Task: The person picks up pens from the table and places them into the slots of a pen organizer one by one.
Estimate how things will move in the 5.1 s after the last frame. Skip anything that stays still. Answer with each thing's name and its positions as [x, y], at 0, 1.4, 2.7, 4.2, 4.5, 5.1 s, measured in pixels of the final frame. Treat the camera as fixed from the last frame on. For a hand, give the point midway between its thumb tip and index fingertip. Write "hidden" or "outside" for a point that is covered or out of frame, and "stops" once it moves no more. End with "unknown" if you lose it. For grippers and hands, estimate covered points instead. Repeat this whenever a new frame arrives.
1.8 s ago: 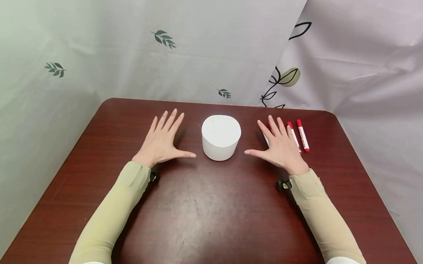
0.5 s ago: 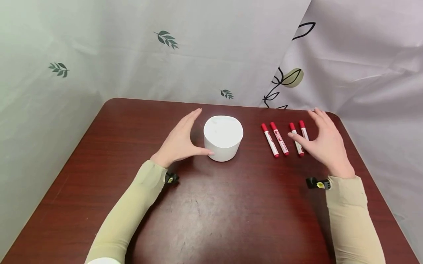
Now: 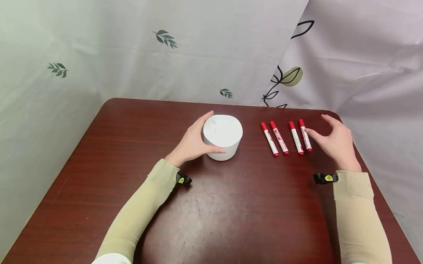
red and white marker: [305, 136] [302, 134] [312, 115] [245, 121] [241, 128] [233, 120]
right hand: [316, 122] [308, 144] [324, 113] [249, 107] [241, 117] [246, 120]

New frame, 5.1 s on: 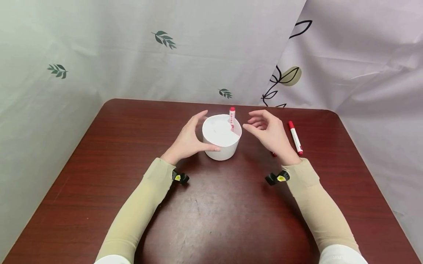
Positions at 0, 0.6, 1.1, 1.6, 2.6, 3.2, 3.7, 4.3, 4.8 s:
red and white marker: [232, 120] [212, 116] stops
red and white marker: [295, 138] [295, 138] [295, 138] [295, 138] [295, 136] [295, 134] [298, 126] [290, 122] [284, 123]
right hand: [245, 120] [266, 119] [298, 108] [307, 117] [297, 142] [300, 139] [303, 132] [297, 126] [293, 120]

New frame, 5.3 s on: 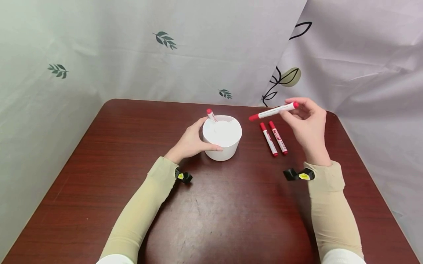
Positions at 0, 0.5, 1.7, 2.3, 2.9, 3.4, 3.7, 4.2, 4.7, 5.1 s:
red and white marker: [211, 116] [211, 116] [211, 116] [205, 128] [216, 140] stops
red and white marker: [274, 111] [263, 109] [239, 128] [219, 114] [207, 119] stops
right hand: [283, 106] [271, 100] [237, 121] [246, 124] [263, 116] [284, 107] [287, 108] [289, 117] [285, 130] [280, 139]

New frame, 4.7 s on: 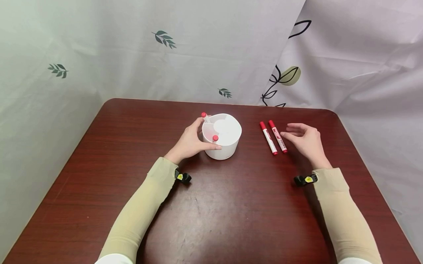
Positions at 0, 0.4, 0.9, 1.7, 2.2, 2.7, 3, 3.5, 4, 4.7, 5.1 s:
red and white marker: [278, 136] [277, 135] [277, 135] [280, 126] [277, 122] [275, 121] [274, 111] [269, 98] [255, 101] [241, 118] [236, 121]
right hand: [284, 129] [280, 138] [280, 139] [285, 131] [284, 126] [283, 118] [282, 107] [277, 90] [260, 91] [240, 111] [233, 117]

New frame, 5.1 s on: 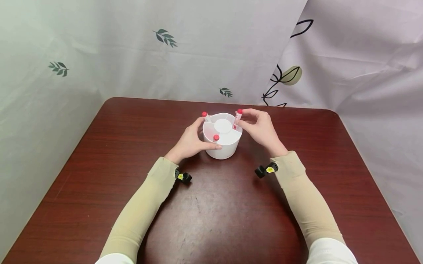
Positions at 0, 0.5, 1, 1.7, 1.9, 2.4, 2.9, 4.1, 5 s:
red and white marker: [216, 139] [224, 140] [233, 138] stops
red and white marker: [208, 118] [204, 122] [206, 130] stops
red and white marker: [237, 120] [223, 112] [215, 113] stops
right hand: [234, 117] [244, 114] [258, 114] [271, 114] [275, 115] [279, 120] [276, 131] [270, 143] [272, 139]

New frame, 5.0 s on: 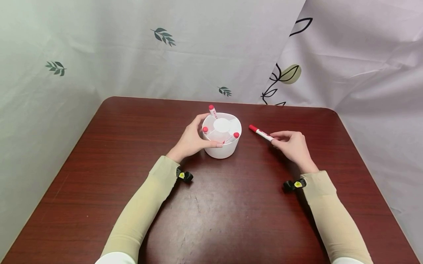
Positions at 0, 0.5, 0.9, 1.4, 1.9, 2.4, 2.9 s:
red and white marker: [263, 134] [265, 133] [271, 130] [275, 113] [272, 103] [256, 112] [247, 116]
right hand: [271, 138] [274, 134] [278, 127] [285, 111] [281, 95] [263, 99] [250, 103]

